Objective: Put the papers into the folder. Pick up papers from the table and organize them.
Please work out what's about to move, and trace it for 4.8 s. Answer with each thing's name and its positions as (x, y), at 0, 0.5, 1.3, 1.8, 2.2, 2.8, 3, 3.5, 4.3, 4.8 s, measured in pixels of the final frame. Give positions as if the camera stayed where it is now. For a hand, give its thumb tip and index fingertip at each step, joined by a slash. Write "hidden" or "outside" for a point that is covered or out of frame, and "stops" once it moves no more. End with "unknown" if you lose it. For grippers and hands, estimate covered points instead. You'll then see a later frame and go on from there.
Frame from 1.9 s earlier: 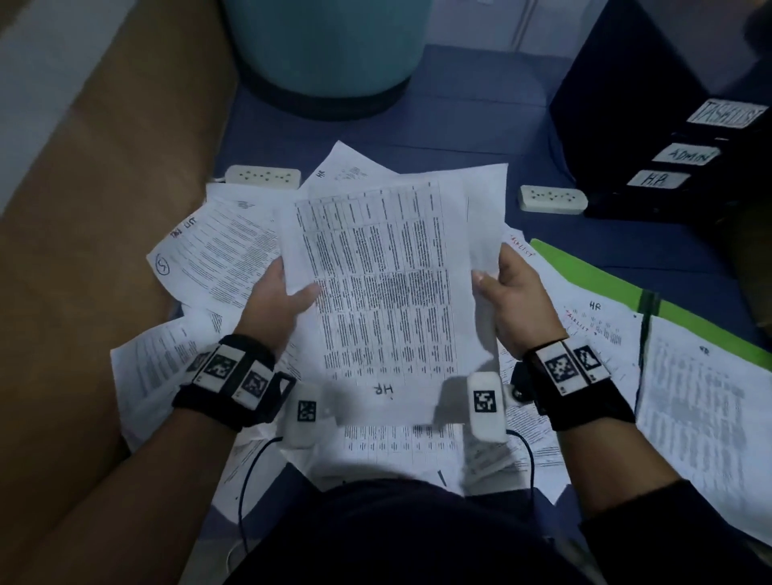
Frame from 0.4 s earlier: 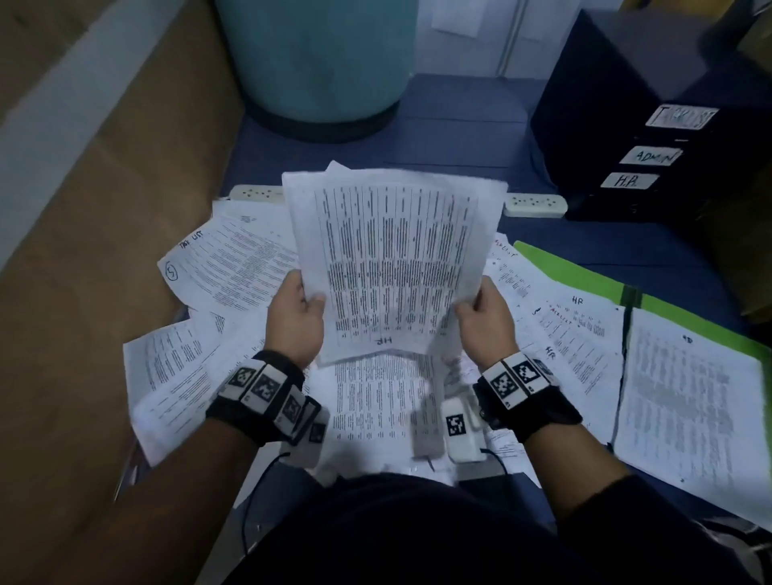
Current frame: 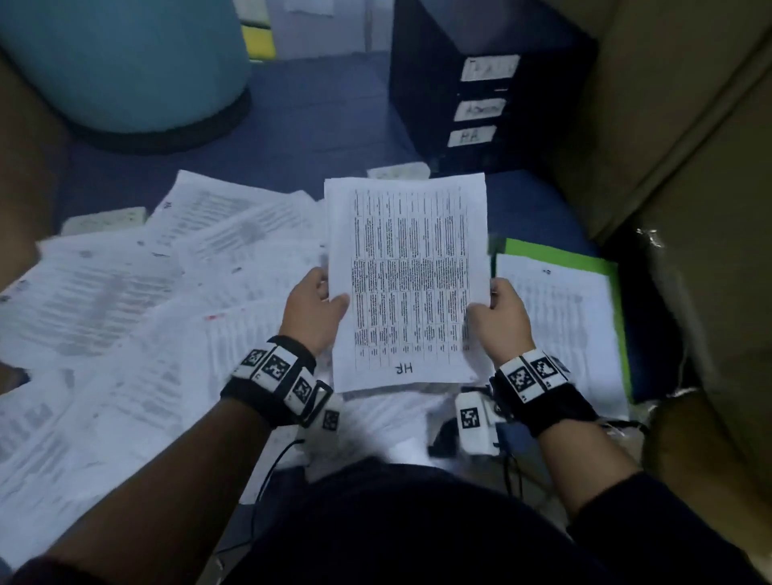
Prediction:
stack of printed papers marked HR: (409, 281) (556, 329) (547, 332) stops
stack of printed papers marked ADMIN in red: (235, 350) (235, 350) (235, 350) (265, 379) (271, 373) (219, 361) (185, 393) (193, 403) (208, 396) (191, 397)
left hand: (345, 294)/(345, 276) (509, 324)/(490, 297) (392, 303)/(378, 275) (196, 405)/(176, 381) (201, 401)/(192, 376) (147, 374)/(141, 370) (94, 415)/(94, 394) (97, 425)/(99, 405) (113, 386)/(99, 378) (81, 400)/(95, 398)
right hand: (479, 308)/(474, 297) (610, 346)/(630, 331) (478, 308)/(480, 303) (302, 373)/(323, 353) (322, 354)/(322, 347) (253, 327)/(253, 336) (244, 336)/(264, 329) (273, 344)/(279, 319) (220, 345)/(204, 338) (268, 351)/(279, 329)

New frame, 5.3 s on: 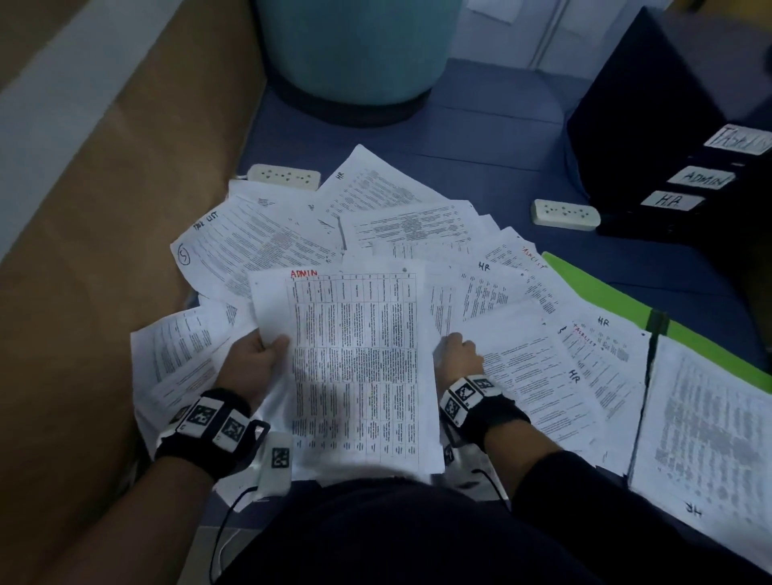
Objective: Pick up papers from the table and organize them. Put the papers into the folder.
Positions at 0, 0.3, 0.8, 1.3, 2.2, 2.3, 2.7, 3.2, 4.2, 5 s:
stack of printed papers marked ADMIN in red: (352, 365) (358, 360) (420, 352) (487, 364) (622, 332) (608, 322) (550, 292) (481, 319) (489, 303) (708, 440)
left hand: (283, 335)/(291, 335) (287, 327)/(292, 330) (357, 314)/(360, 297) (435, 332)/(433, 310) (540, 281)/(568, 261) (526, 273)/(547, 247) (492, 267)/(492, 244) (426, 312)/(423, 282) (417, 318)/(417, 293) (665, 416)/(669, 402)
right hand: (441, 350)/(451, 346) (453, 362)/(463, 353) (476, 356)/(468, 345) (578, 397)/(590, 387) (754, 280)/(759, 273) outside (627, 293)/(634, 270) (537, 333)/(546, 322) (546, 355)/(539, 349) outside

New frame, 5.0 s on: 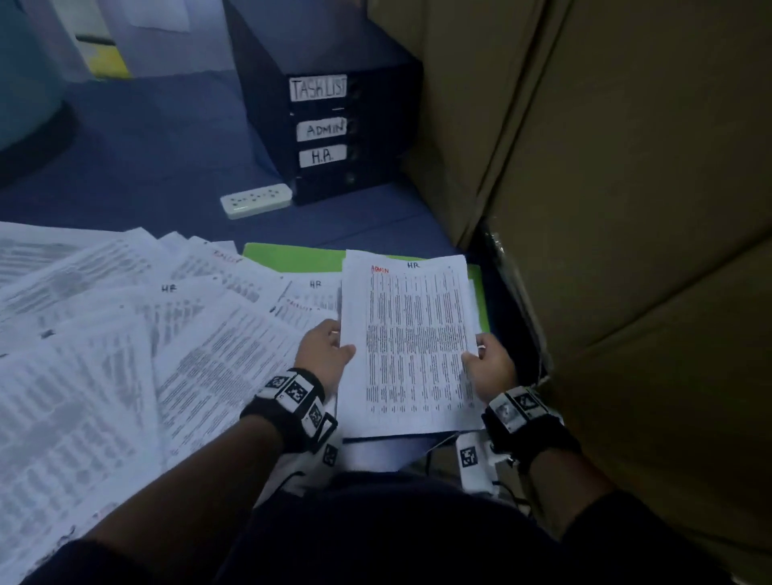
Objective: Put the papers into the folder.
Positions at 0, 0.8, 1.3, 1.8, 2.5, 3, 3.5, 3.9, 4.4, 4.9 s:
stack of printed papers marked ADMIN in red: (410, 344) (431, 336) stops
stack of printed papers marked Admin in black: hidden (5, 459) outside outside outside outside outside outside outside outside
left hand: (350, 348)/(351, 334) (278, 343)/(277, 323) outside outside outside outside outside outside outside outside
right hand: (469, 355)/(468, 348) (374, 335)/(381, 331) (118, 431)/(133, 412) (116, 399)/(109, 403) (152, 411)/(163, 407) (53, 385)/(41, 374) (129, 390)/(131, 379) (145, 339)/(138, 350) (15, 313)/outside (15, 254)/outside

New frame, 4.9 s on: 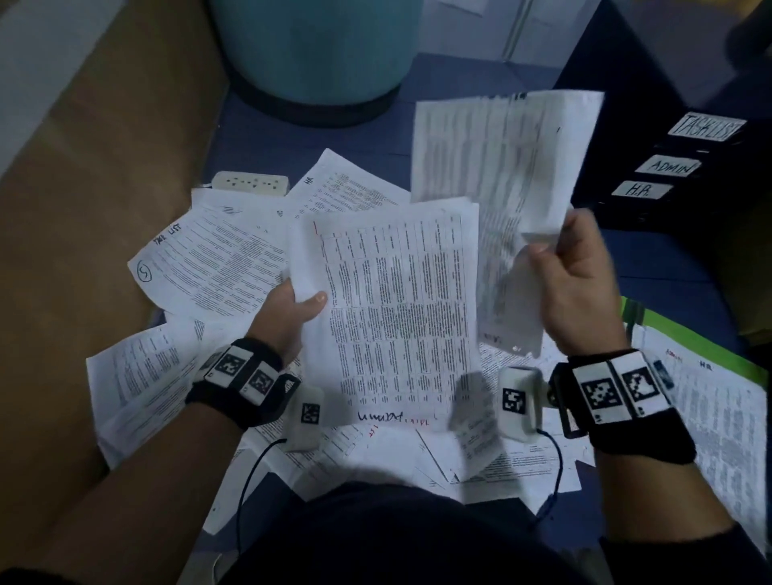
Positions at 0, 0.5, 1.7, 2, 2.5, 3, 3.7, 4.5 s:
stack of printed papers marked Admin in black: (388, 316) (367, 293) (341, 357) (344, 357) (343, 361) (335, 341) (334, 351) (337, 354)
left hand: (330, 293)/(329, 276) (296, 280)/(300, 261) (259, 312)/(272, 308) (260, 315)/(273, 305) (259, 319)/(271, 307) (252, 314)/(266, 307) (256, 319)/(267, 311) (252, 320)/(264, 304)
right hand: (532, 244)/(532, 231) (502, 264)/(500, 235) (424, 337)/(434, 328) (418, 329)/(426, 318) (428, 326)/(426, 325) (407, 327)/(395, 327) (406, 337)/(447, 313) (437, 330)/(441, 325)

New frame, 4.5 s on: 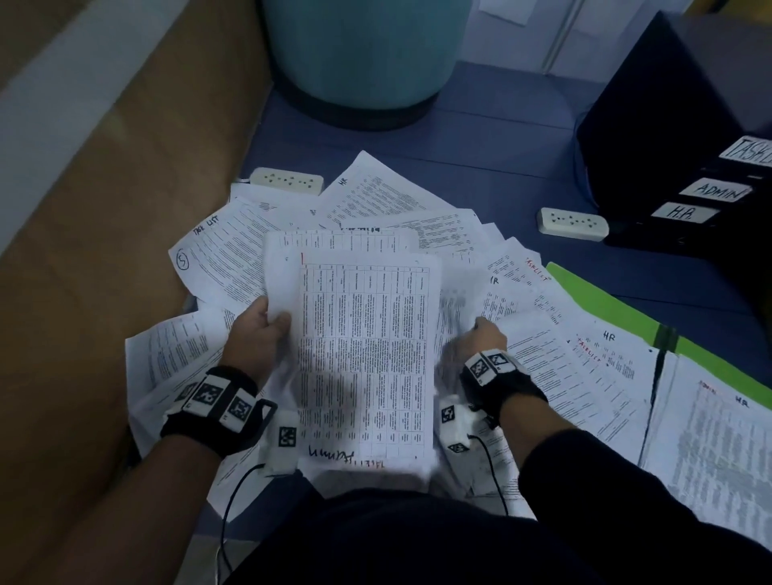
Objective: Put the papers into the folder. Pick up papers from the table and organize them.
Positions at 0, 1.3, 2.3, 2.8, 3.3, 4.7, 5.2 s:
stack of printed papers marked Admin in black: (362, 356) (622, 313) (537, 346) (721, 439) (715, 477) (736, 476) (736, 476)
stack of printed papers marked HR: hidden hidden hidden (495, 369) (495, 369) (521, 318) (396, 344)
left hand: (282, 315)/(296, 300) (526, 290)/(535, 279) (467, 353)/(472, 340) (640, 412)/(653, 421) (673, 452)/(663, 425) (465, 304)/(463, 303) (353, 329)/(332, 324)
right hand: (461, 340)/(466, 336) (731, 342)/outside (605, 389)/(598, 377) outside outside (666, 270)/(670, 253) (493, 371)/(527, 357)

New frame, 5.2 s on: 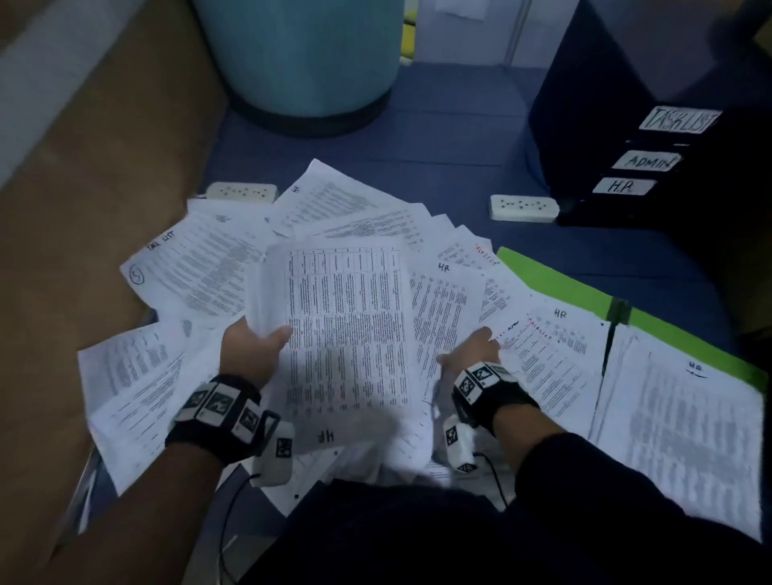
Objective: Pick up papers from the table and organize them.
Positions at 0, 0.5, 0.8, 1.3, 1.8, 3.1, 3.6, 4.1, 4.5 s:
stack of printed papers marked HR: (344, 338) (348, 321) (338, 298) (315, 325) (338, 334) (349, 308) (353, 284) (379, 296) (444, 287)
left hand: (288, 325)/(272, 322) (290, 305)/(280, 297) (280, 288)/(279, 281) (265, 304)/(262, 296) (286, 311)/(283, 304) (290, 299)/(283, 278) (284, 293)/(270, 269) (298, 317)/(304, 297) (369, 311)/(361, 325)
right hand: (440, 356)/(476, 340) (460, 299)/(459, 300) (432, 268)/(432, 269) (367, 317)/(362, 317) (433, 360)/(455, 350) (429, 327)/(428, 341) (419, 312)/(426, 297) (435, 329)/(436, 308) (516, 322)/(511, 318)

